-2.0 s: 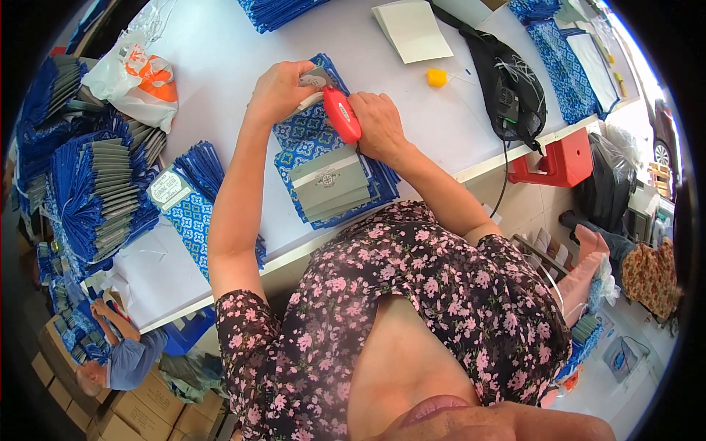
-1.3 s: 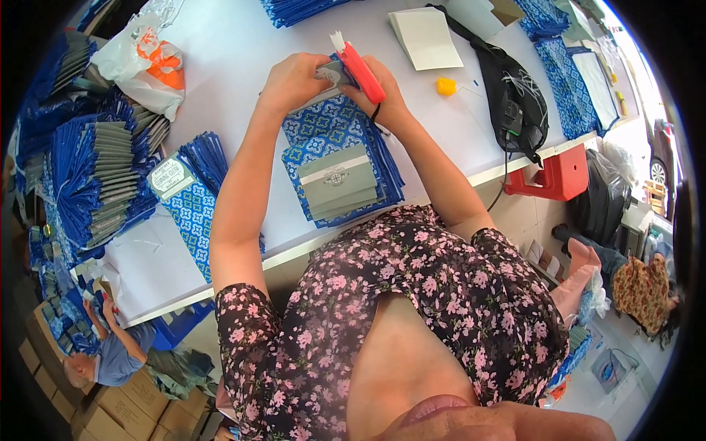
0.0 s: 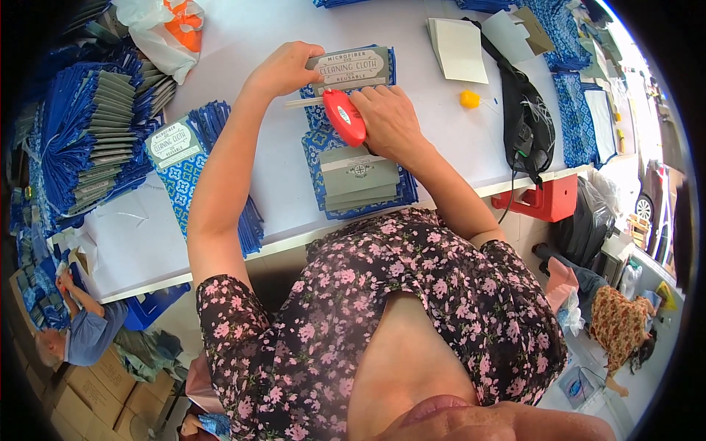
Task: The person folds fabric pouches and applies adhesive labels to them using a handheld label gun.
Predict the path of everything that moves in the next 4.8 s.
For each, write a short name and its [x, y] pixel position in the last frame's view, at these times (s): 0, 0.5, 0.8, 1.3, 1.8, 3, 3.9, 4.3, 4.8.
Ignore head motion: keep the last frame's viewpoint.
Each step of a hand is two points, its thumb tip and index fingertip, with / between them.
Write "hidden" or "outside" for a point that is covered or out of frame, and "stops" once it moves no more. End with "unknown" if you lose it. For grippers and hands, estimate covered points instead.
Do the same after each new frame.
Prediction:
red tagging gun: [351, 111] [340, 116] [337, 114] [361, 124] [422, 115] [444, 141] stops
bundle of blue cloths with grey header cards: [359, 176] [359, 176] [359, 176] [359, 176] [359, 176] [354, 179] [343, 168] [346, 148] [330, 114]
blue patterned cloth with grey header card: [351, 93] [353, 95] [353, 92] [357, 96] [356, 101] [350, 165] [337, 156] hidden hidden
left hand: [318, 78]/[319, 66] [323, 82]/[323, 72] [323, 84]/[323, 75] [331, 82]/[329, 74] [326, 82]/[326, 75] [326, 192]/[314, 168] [315, 190]/[295, 171] [317, 132]/[271, 84] [295, 49]/[250, 30]

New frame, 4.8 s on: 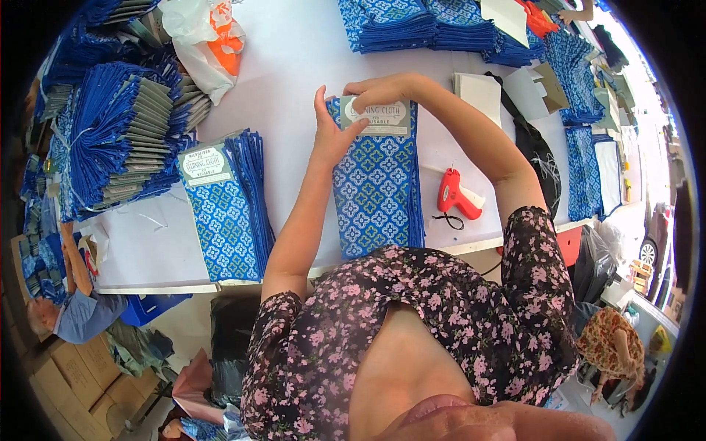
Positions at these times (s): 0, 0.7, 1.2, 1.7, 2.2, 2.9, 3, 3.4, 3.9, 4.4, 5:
bundle of blue cloths with grey header cards: [374, 176] [367, 188] [365, 184] [365, 187] [340, 208] [197, 314] [193, 287] [193, 263] [240, 222] stops
blue patterned cloth: hidden hidden hidden hidden hidden [319, 275] [319, 275] [319, 275] [319, 275] [319, 275] [408, 196]
grey and white folding header card: hidden hidden hidden hidden hidden hidden hidden hidden hidden [467, 119] [502, 130]
left hand: [360, 121]/[322, 90] [316, 123]/[318, 101] [297, 120]/[311, 100] [333, 141]/[304, 104] [310, 195]/[268, 150] [199, 383]/[184, 372] [190, 357]/[177, 348] [183, 332]/[171, 325] [212, 341]/[202, 341] [362, 175]/[339, 163] [396, 144]/[383, 134]
right hand: [361, 115]/[348, 107] [354, 126]/[338, 111] [351, 117]/[343, 104] [341, 122]/[327, 112] [316, 183]/[306, 156] [144, 363]/[121, 336] [145, 317]/[138, 288] [146, 261]/[139, 233] [234, 161]/[238, 137] [476, 125]/[492, 116] [506, 138]/[523, 134]

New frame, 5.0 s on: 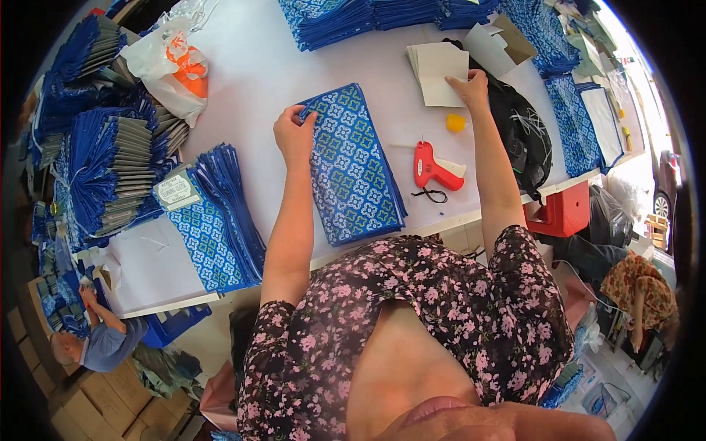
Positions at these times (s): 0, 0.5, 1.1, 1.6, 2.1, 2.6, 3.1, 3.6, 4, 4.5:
blue patterned cloth: [351, 164] [353, 158] [353, 157] [351, 158] [348, 164] [339, 155] stops
grey and white folding header card: [441, 74] [433, 36] [456, 61] [431, 65] [308, 76] [308, 70] [316, 67] stops
left hand: [314, 116]/[301, 110] [321, 113]/[317, 106] [319, 108]/[313, 103] [315, 109]/[311, 104] [308, 111]/[308, 103] [296, 93]/[288, 92] [293, 93]/[290, 87] stops
right hand: [447, 80]/[468, 72] [453, 43]/[452, 41] [464, 63]/[469, 61] [445, 61]/[447, 60] [338, 63]/[330, 61] [343, 79]/[344, 74] [346, 81]/[348, 80] stops

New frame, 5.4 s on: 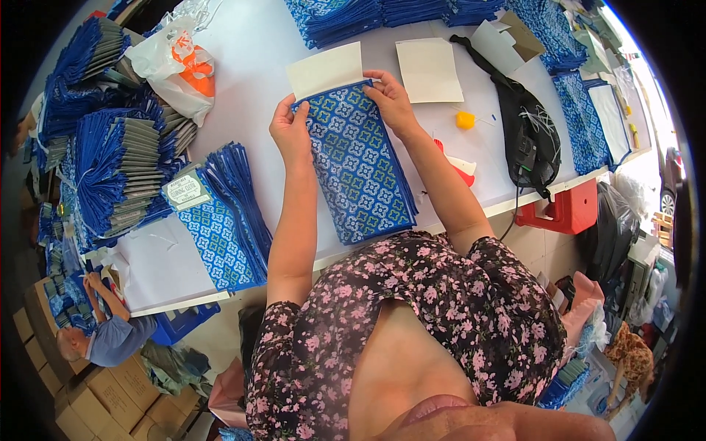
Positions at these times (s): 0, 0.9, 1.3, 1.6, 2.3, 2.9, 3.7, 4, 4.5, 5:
red tagging gun: [456, 165] [456, 165] [456, 165] [456, 165] [456, 165] [427, 131] [378, 147] [377, 147] [376, 143] [370, 140]
blue patterned cloth: [356, 162] [355, 175] [354, 178] [363, 171] [381, 168] [369, 169] stops
grey and white folding header card: [325, 72] [331, 113] [330, 116] [339, 113] [360, 118] [346, 117] [342, 118] [343, 118] [349, 111] [349, 111]
left hand: [306, 104]/[300, 93] [295, 111]/[299, 99] [303, 92]/[293, 76] [343, 111]/[340, 103] [364, 114]/[361, 108] [351, 112]/[349, 106] stops
right hand: [363, 90]/[360, 75] [356, 104]/[355, 99] [346, 111]/[348, 101] [361, 100]/[362, 96] [445, 120]/[450, 115] [414, 148]/[420, 133] [380, 156]/[381, 140] [380, 155]/[380, 139] [380, 155]/[382, 138] [376, 150]/[379, 134]

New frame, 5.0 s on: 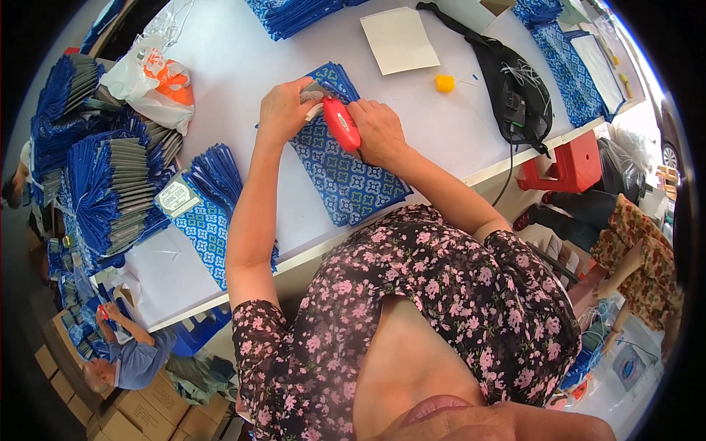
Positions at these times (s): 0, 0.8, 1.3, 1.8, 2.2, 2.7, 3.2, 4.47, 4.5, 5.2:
red tagging gun: [341, 123] [363, 103] [332, 89] [301, 155] [293, 153] [292, 157] [289, 152] [422, 123] [425, 122] [425, 130]
blue patterned cloth: [345, 155] [342, 154] [338, 154] [335, 155] [336, 154] [334, 155] [334, 157] [362, 192] stops
grey and white folding header card: [312, 94] [311, 93] [305, 97] [302, 95] [306, 93] [307, 94] [310, 96] [362, 185] stops
grey and white folding header card: [399, 41] [399, 41] [399, 41] [399, 41] [399, 41] [399, 41] [399, 41] [399, 41] [399, 41] [418, 33]
left hand: [319, 99]/[315, 88] [306, 98]/[302, 86] [276, 116]/[272, 103] [263, 124]/[261, 113] [265, 123]/[263, 112] [269, 124]/[267, 113] [272, 126]/[272, 115] [348, 221]/[352, 207] [349, 218]/[351, 205] [286, 89]/[270, 86]
right hand: [351, 134]/[351, 115] [346, 128]/[352, 108] [316, 103]/[320, 85] [299, 161]/[306, 143] [301, 159]/[299, 145] [307, 162]/[301, 148] [302, 162]/[301, 144] [427, 140]/[436, 120] [429, 140]/[439, 119] [429, 29]/[445, 26]

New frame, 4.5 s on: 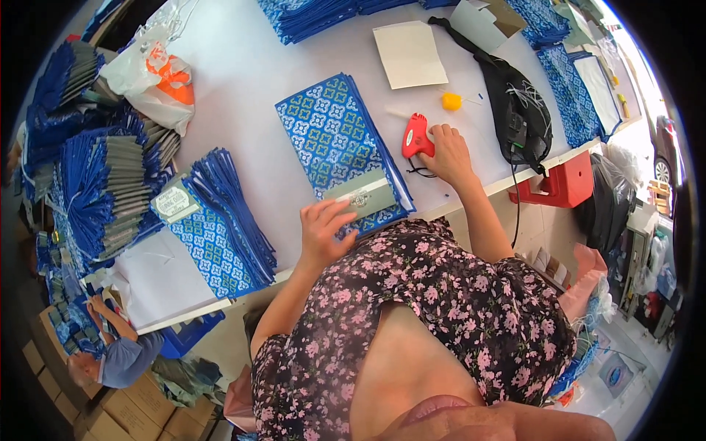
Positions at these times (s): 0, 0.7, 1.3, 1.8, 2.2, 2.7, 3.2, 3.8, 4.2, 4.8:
blue patterned cloth: [331, 136] [337, 136] [330, 156] [327, 158] [323, 160] stops
grey and white folding header card: [410, 55] [413, 50] [411, 58] [289, 86] [289, 89] [286, 85] [285, 80] stops
left hand: [348, 227]/[350, 214] [291, 104]/[276, 100] [285, 120]/[275, 115] [291, 138]/[284, 129] [274, 118]/[260, 117] [279, 119]/[268, 114] [272, 122]/[268, 114] [263, 122]/[262, 110] stops
right hand: [423, 154]/[432, 134] [424, 48]/[438, 45] [434, 56]/[436, 58] [315, 71]/[311, 74] [321, 93]/[307, 88] [323, 99]/[326, 98] [322, 99]/[324, 95] [320, 96]/[321, 96] [319, 95]/[325, 95] [323, 93]/[322, 70]

